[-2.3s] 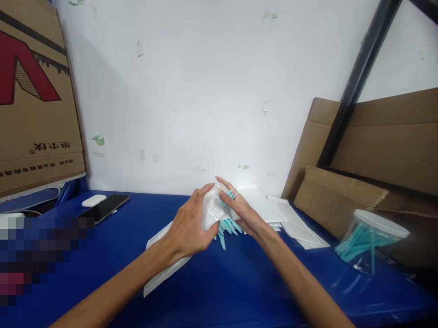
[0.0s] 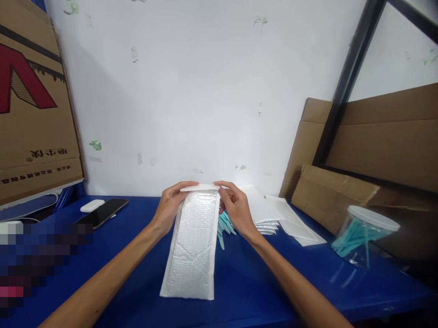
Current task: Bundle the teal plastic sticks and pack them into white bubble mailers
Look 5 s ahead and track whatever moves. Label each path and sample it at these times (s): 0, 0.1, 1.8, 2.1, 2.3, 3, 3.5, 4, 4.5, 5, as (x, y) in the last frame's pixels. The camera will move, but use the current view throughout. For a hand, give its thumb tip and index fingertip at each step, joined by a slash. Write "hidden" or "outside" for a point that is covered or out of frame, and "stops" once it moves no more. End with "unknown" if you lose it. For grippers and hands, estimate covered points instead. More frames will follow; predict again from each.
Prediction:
white bubble mailer: (193, 241) (188, 246) (263, 207) (264, 206) (265, 208) (260, 204) (267, 201) (277, 198) (273, 196) (285, 196)
white bubble mailer: (259, 204) (259, 204) (259, 204) (259, 204) (259, 204) (259, 204) (255, 206) (265, 200) (265, 199) (290, 195)
left hand: (192, 193)/(196, 185) (186, 194)/(195, 189) (204, 199)/(210, 217) (207, 202)/(211, 219) (207, 203)/(211, 221) (209, 206)/(212, 224) (211, 202)/(216, 210) (237, 182)/(234, 175) (235, 176)/(230, 179) (258, 162)/(253, 161)
right hand: (221, 189)/(213, 185) (221, 194)/(211, 192) (248, 185)/(251, 183) (245, 188)/(255, 184) (245, 197)/(256, 193) (237, 203)/(248, 190) (248, 193)/(251, 183) (246, 188)/(244, 181) (250, 181)/(248, 179) (267, 180)/(266, 175)

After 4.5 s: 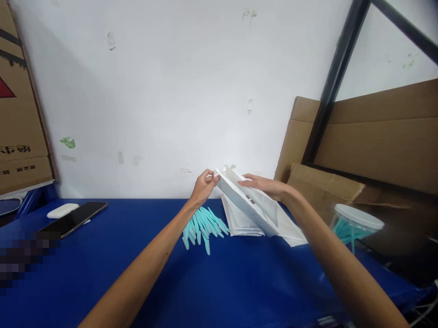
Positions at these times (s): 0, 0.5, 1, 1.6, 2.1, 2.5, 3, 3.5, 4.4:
white bubble mailer: (260, 198) (273, 197) (272, 199) (275, 198) (279, 199) (282, 193) (267, 208) (246, 211) (244, 206)
white bubble mailer: (245, 204) (254, 199) (262, 182) (270, 183) (282, 179) (261, 209) (247, 208) hidden hidden
left hand: (223, 176)/(217, 179) (246, 162)/(241, 160) (260, 152)/(256, 147) (263, 159)/(252, 160) (260, 152)/(263, 153) (249, 180)/(249, 180) (239, 190)/(236, 188) (192, 184)/(192, 187) (189, 225)/(183, 225)
right hand: (238, 182)/(237, 179) (255, 180)/(256, 175) (259, 185)/(262, 181) (263, 186)/(267, 180) (269, 182)/(272, 177) (275, 181)/(280, 176) (255, 196)/(258, 188) (234, 204)/(240, 196) (204, 213)/(207, 214)

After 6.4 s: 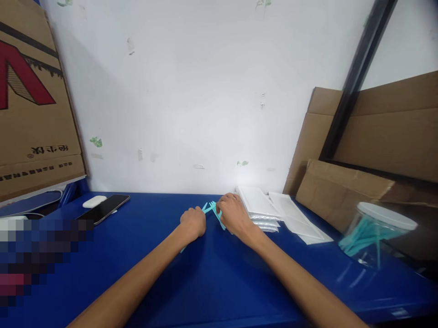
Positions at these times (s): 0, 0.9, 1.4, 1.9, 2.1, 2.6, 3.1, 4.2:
large bundle of teal plastic sticks: (206, 213) (209, 204) (198, 195) (200, 216) (201, 213) (202, 212) (201, 213) (202, 216)
left hand: (204, 223)/(201, 216) (219, 199)/(214, 194) (212, 191)/(209, 199) (220, 210)/(210, 219) (215, 202)/(215, 217) (212, 197)/(217, 210) (213, 201)/(209, 217) (210, 211)/(212, 227)
right hand: (225, 211)/(218, 213) (210, 205)/(198, 209) (216, 202)/(203, 210) (211, 197)/(210, 209) (213, 194)/(211, 207) (214, 193)/(209, 201) (213, 196)/(207, 201) (212, 197)/(209, 208)

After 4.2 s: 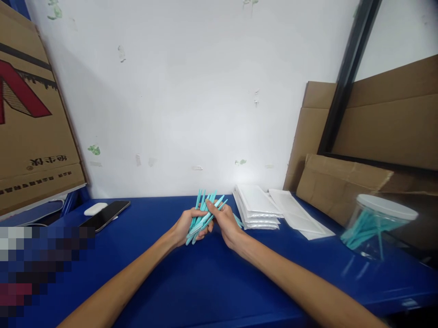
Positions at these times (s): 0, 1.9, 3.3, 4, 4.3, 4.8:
white bubble mailer: (298, 214) (298, 214) (291, 188) (225, 205) (219, 207) (217, 209)
large bundle of teal plastic sticks: (203, 217) (207, 212) (198, 208) (156, 187) (160, 187) (159, 184)
left hand: (209, 212)/(211, 227) (224, 217)/(214, 226) (211, 198)/(203, 216) (166, 170)/(164, 187) (168, 170)/(170, 187) (165, 169)/(181, 170)
right hand: (208, 198)/(207, 209) (208, 201)/(198, 185) (272, 177)/(278, 170) (213, 219)/(202, 203) (205, 223)/(196, 206) (204, 220)/(193, 203)

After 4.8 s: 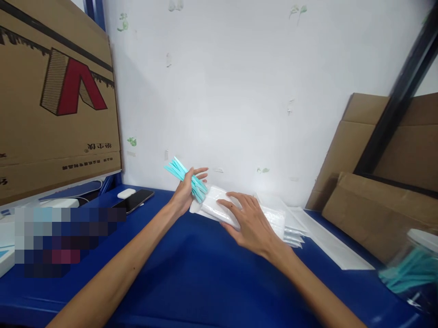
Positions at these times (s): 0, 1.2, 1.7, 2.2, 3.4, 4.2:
white bubble mailer: (237, 213) (240, 215) (238, 209) (235, 208) (224, 241) (219, 252)
large bundle of teal plastic sticks: (188, 179) (200, 179) (198, 181) (213, 177) hidden hidden
left hand: (195, 167)/(207, 170) (218, 179)/(218, 181) (217, 176)/(218, 182) (199, 164)/(213, 172) (229, 203)/(230, 194) (222, 193)/(220, 192)
right hand: (227, 222)/(218, 203) (225, 218)/(222, 197) (228, 214)/(228, 193) (231, 207)/(237, 187) (246, 192)/(246, 186) (241, 196)/(241, 198)

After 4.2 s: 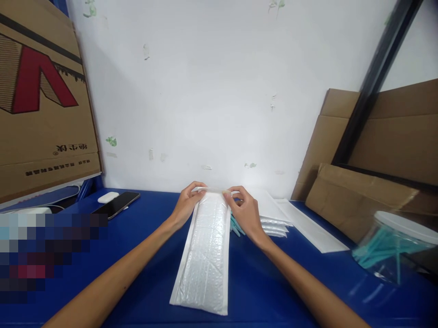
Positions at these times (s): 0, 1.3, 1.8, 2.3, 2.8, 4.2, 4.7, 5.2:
white bubble mailer: (205, 251) (204, 252) (202, 251) (180, 253) (191, 239) (199, 210) (191, 212) (192, 212)
small bunch of teal plastic sticks: (236, 226) (236, 226) (236, 226) (236, 226) (236, 226) hidden (223, 213) (219, 212)
left hand: (209, 190)/(207, 189) (205, 194)/(205, 195) (210, 193)/(207, 193) (213, 203)/(211, 202) (209, 192)/(223, 204) (198, 209)/(199, 204) (193, 206)/(189, 206) (201, 197)/(201, 202)
right hand: (227, 192)/(228, 194) (234, 196)/(223, 198) (225, 197)/(222, 193) (220, 205)/(215, 199) (224, 200)/(222, 201) (208, 218)/(205, 210) (218, 220)/(227, 205) (230, 224)/(225, 208)

